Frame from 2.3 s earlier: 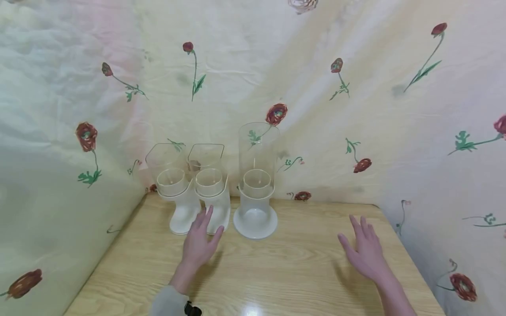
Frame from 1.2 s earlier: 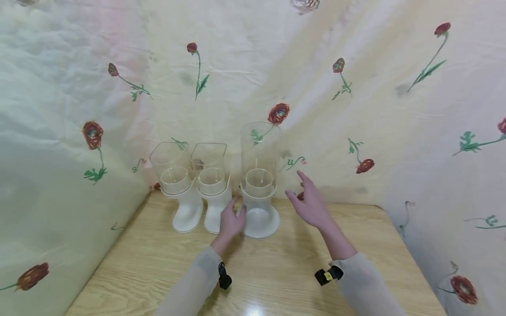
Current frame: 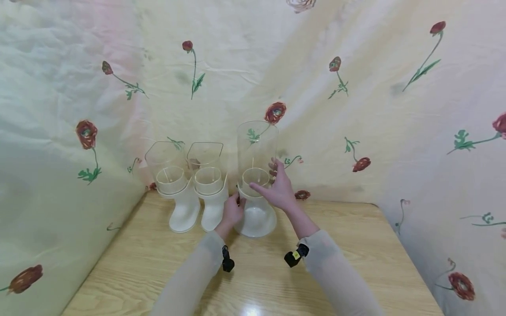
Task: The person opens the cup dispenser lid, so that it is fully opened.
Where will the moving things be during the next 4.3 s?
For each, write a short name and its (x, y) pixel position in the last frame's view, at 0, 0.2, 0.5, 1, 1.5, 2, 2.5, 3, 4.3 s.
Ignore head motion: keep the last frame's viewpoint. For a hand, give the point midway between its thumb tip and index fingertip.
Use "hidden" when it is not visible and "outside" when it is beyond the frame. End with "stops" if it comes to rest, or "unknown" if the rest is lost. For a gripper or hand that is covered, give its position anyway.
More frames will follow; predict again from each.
white cup dispenser stand with round base: (255, 205) (255, 205) (257, 207) (258, 211) (261, 219) (264, 233) (266, 246) (267, 257) (268, 263)
clear cylindrical dispenser cover: (257, 156) (257, 156) (259, 157) (259, 158) (264, 162) (267, 173) (270, 184) (274, 198) (273, 206)
left hand: (253, 198) (253, 199) (254, 200) (256, 202) (258, 208) (258, 221) (260, 234) (262, 245) (263, 245)
right hand: (270, 171) (271, 171) (273, 172) (274, 173) (277, 180) (279, 193) (282, 208) (285, 222) (286, 231)

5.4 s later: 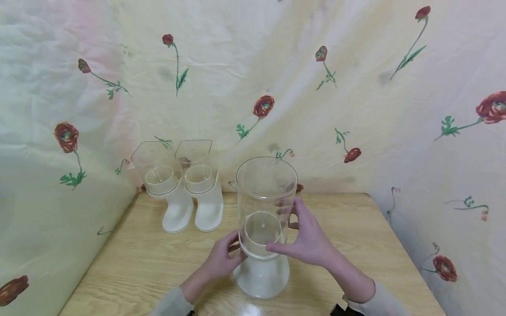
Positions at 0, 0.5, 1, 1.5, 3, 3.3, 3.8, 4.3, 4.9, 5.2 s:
right hand: (281, 223) (281, 219) (283, 212) (283, 212) (283, 206) (282, 207) (283, 206) (281, 205) (280, 205) (278, 207)

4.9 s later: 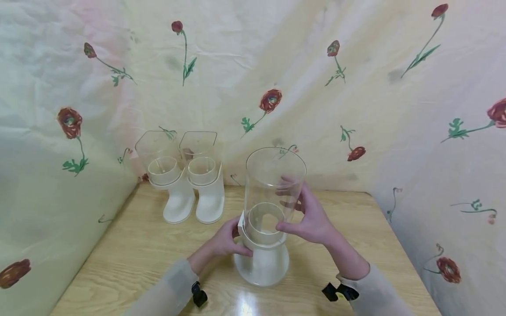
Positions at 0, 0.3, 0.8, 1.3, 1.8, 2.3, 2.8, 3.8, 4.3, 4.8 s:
right hand: (285, 200) (283, 203) (291, 190) (279, 177) (286, 178) (281, 177) (278, 176) (283, 175) (277, 173) (284, 173)

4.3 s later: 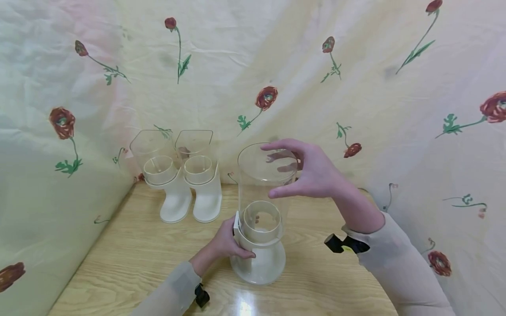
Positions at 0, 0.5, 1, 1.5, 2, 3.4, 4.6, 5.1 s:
clear cylindrical dispenser cover: (265, 187) (269, 186) (267, 185) (266, 184) (270, 181) (321, 141) (351, 153) (352, 162)
right hand: (274, 171) (280, 171) (277, 169) (275, 168) (280, 166) (333, 119) (364, 132) (367, 141)

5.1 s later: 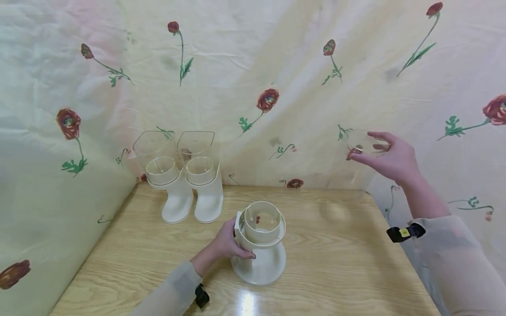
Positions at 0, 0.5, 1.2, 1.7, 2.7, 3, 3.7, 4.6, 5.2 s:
white cup dispenser stand with round base: (261, 248) (261, 248) (261, 247) (261, 247) (258, 245) (259, 244) (257, 238) (252, 227) (247, 214)
clear cylindrical dispenser cover: (353, 164) (354, 174) (353, 182) (353, 184) stops
left hand: (264, 237) (264, 236) (263, 236) (263, 236) (261, 232) (259, 240) (257, 231) (247, 218) (242, 206)
right hand: (368, 143) (369, 152) (369, 160) (368, 164) (365, 169) stops

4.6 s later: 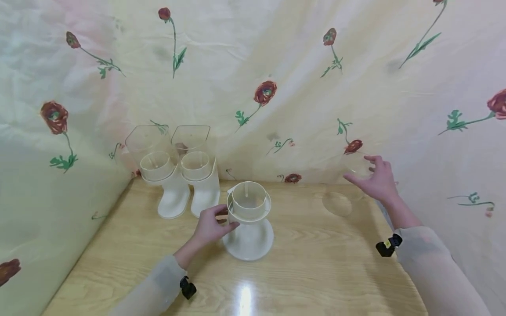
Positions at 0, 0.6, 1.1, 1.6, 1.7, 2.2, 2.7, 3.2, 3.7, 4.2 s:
white cup dispenser stand with round base: (249, 224) (244, 211) (244, 201) (244, 192) (244, 190) stops
left hand: (244, 215) (239, 202) (242, 190) (241, 185) (241, 183) (241, 180) (241, 179) (229, 184) (202, 186) (202, 181)
right hand: (364, 166) (365, 165) (365, 165) (365, 165) (365, 165) (365, 166) (365, 165) (365, 158) (347, 146) (307, 138)

